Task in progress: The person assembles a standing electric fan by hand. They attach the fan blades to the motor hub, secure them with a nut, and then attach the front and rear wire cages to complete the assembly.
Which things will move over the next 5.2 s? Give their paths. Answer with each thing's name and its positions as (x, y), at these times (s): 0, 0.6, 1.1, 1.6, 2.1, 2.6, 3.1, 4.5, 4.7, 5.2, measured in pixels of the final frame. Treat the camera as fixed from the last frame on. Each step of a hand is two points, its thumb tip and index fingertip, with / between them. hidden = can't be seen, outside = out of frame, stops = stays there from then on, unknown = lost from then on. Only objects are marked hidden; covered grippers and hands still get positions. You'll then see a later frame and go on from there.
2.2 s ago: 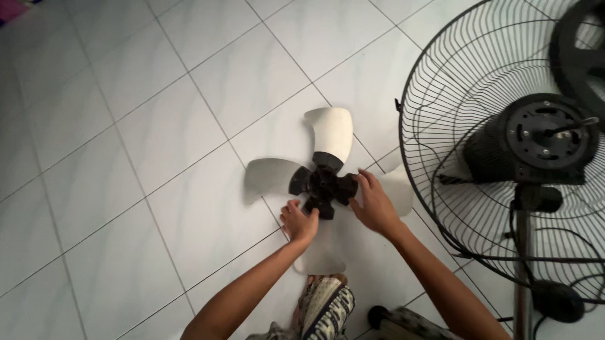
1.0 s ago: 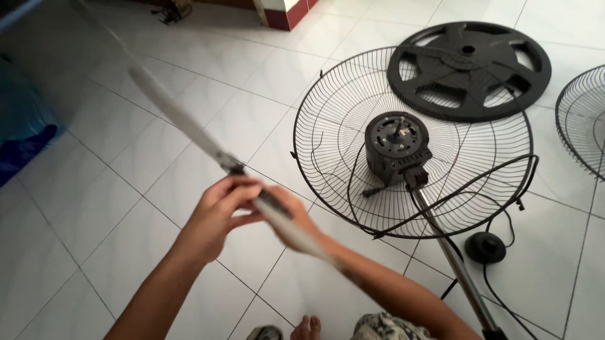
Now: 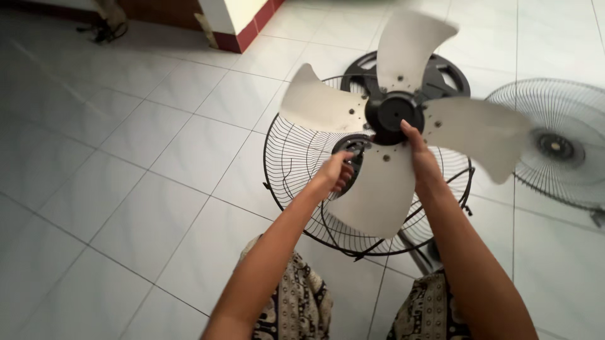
four-blade fan propeller: (395, 117) (376, 133) (396, 98) (372, 131) (352, 134) (346, 134) (347, 138) (353, 122) (366, 122) (372, 125)
left hand: (350, 156)/(351, 173) (360, 133)/(359, 133) (378, 126)/(378, 114) (284, 169)/(278, 158) (291, 172)/(282, 158) (292, 147)/(295, 145) (287, 160)/(291, 162) (279, 152)/(277, 176) (327, 125)/(316, 136) (368, 118)/(345, 126)
right hand: (402, 125)/(385, 130) (390, 137)/(379, 144) (433, 94)/(424, 106) (398, 133)/(391, 151) (404, 128)/(389, 139) (398, 131)/(387, 142) (392, 138)/(385, 144) (384, 130)/(373, 136) (384, 128)/(374, 135) (384, 130)/(371, 140)

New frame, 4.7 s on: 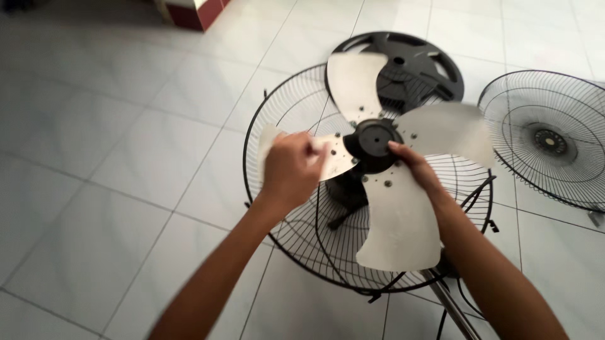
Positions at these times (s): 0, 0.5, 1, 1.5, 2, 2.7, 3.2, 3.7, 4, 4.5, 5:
four-blade fan propeller: (375, 144) (378, 143) (378, 146) (384, 144) (384, 157) (384, 157) (384, 157) (384, 157) (384, 157) (384, 157) (367, 163)
fan motor with rear cage and pole: (348, 189) (348, 189) (348, 189) (348, 189) (348, 189) (345, 173) (354, 185) (346, 189) (357, 184) (339, 188) (326, 215)
left hand: (326, 147)/(310, 161) (369, 130)/(339, 137) (367, 137)/(345, 138) (372, 158)/(360, 160) (258, 203)/(238, 201) (285, 207)/(281, 184) (332, 194)/(308, 184) (351, 197)/(289, 186) (364, 189)/(305, 176) (359, 189)/(306, 175) (333, 157)/(342, 163)
right hand: (391, 145)/(376, 151) (388, 146)/(371, 155) (386, 148)/(372, 154) (388, 150)/(370, 154) (419, 182)/(401, 184) (417, 274)/(427, 270) (422, 286)/(428, 279) (420, 293)/(428, 282) (421, 291)/(431, 282) (487, 193)/(482, 188) (391, 150)/(384, 136)

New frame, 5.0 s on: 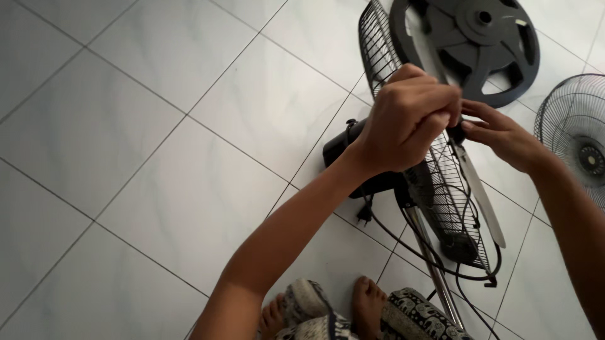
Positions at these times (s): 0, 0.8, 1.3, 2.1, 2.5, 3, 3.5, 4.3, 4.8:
four-blade fan propeller: (458, 130) (450, 129) (457, 156) (458, 141) (446, 138) (438, 137) (437, 138) (438, 108) (431, 97)
fan motor with rear cage and pole: (386, 175) (352, 144) (346, 141) (363, 167) (361, 164) (359, 162) (356, 163) (366, 153) (339, 112)
left hand: (446, 108)/(447, 121) (431, 102)/(436, 114) (460, 99)/(460, 104) (414, 122)/(402, 98) (422, 134)/(409, 124) (414, 131)/(401, 124) (415, 133)/(401, 126) (397, 58)/(433, 42) (388, 67)/(412, 13)
right hand: (465, 124)/(457, 104) (463, 117)/(453, 105) (465, 129)/(458, 117) (438, 146)/(436, 115) (438, 153)/(435, 110) (440, 141)/(430, 102) (441, 140)/(431, 103) (449, 126)/(442, 93) (451, 121)/(443, 92)

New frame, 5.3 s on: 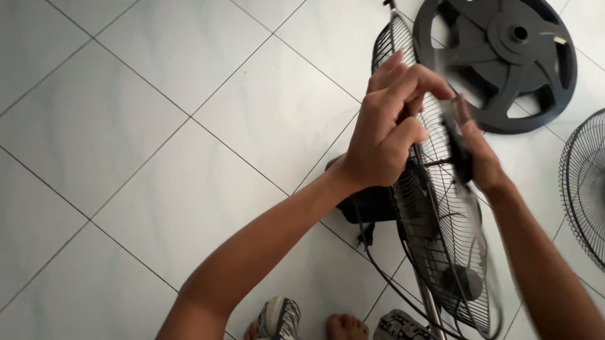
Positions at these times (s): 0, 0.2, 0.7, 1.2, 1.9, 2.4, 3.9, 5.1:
four-blade fan propeller: (460, 156) (470, 161) (462, 163) (460, 171) (460, 171) (460, 171) (460, 171) (434, 152)
fan motor with rear cage and pole: (383, 196) (391, 199) (386, 200) (389, 202) (396, 188) (423, 190) (394, 201) (361, 192)
left hand: (416, 121)/(444, 105) (419, 125)/(444, 112) (421, 124)/(443, 110) (416, 126)/(441, 115) (407, 136)/(419, 128) (387, 125)/(398, 115) (373, 129)/(397, 99) (406, 114)/(414, 120)
right hand: (484, 122)/(484, 95) (496, 118)/(496, 87) (481, 117)/(471, 97) (486, 118)/(480, 92) (567, 113)/(556, 98) (578, 109)/(560, 95) (551, 115)/(535, 131) (462, 152)/(451, 131)

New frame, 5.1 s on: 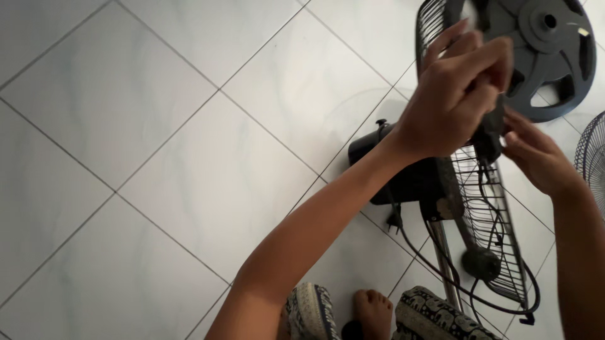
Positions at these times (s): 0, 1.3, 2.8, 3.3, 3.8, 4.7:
four-blade fan propeller: (491, 132) (454, 127) (454, 127) (454, 127) (454, 127) (466, 126)
fan motor with rear cage and pole: (406, 172) (572, 158) (428, 155) (420, 147) (486, 170) (486, 170)
round black blade nut: (353, 331) (353, 331) (353, 331) (353, 331) (391, 290) (517, 155)
left hand: (485, 83)/(497, 90) (463, 89)/(469, 76) (307, 136)/(335, 78) (287, 116)/(298, 92) (379, 122)/(392, 84) (459, 158)/(474, 98)
right hand: (513, 135)/(499, 113) (574, 95)/(553, 108) (419, 277)/(419, 273) (420, 282)/(438, 268) (331, 323)/(328, 307) (511, 183)/(510, 156)

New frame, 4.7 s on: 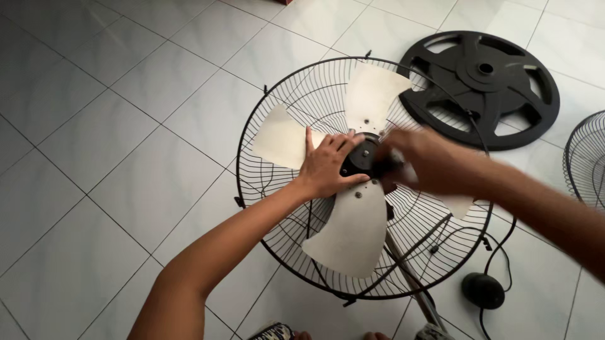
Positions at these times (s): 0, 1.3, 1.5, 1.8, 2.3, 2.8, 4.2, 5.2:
round black blade nut: (385, 166) (366, 155) stops
right hand: (388, 188)/(382, 169) (359, 161)/(373, 142) (368, 164)/(354, 143) (370, 147)/(386, 151) (374, 169)/(364, 142) (360, 148)/(380, 146) (367, 160)/(361, 153) (364, 159)/(361, 157)

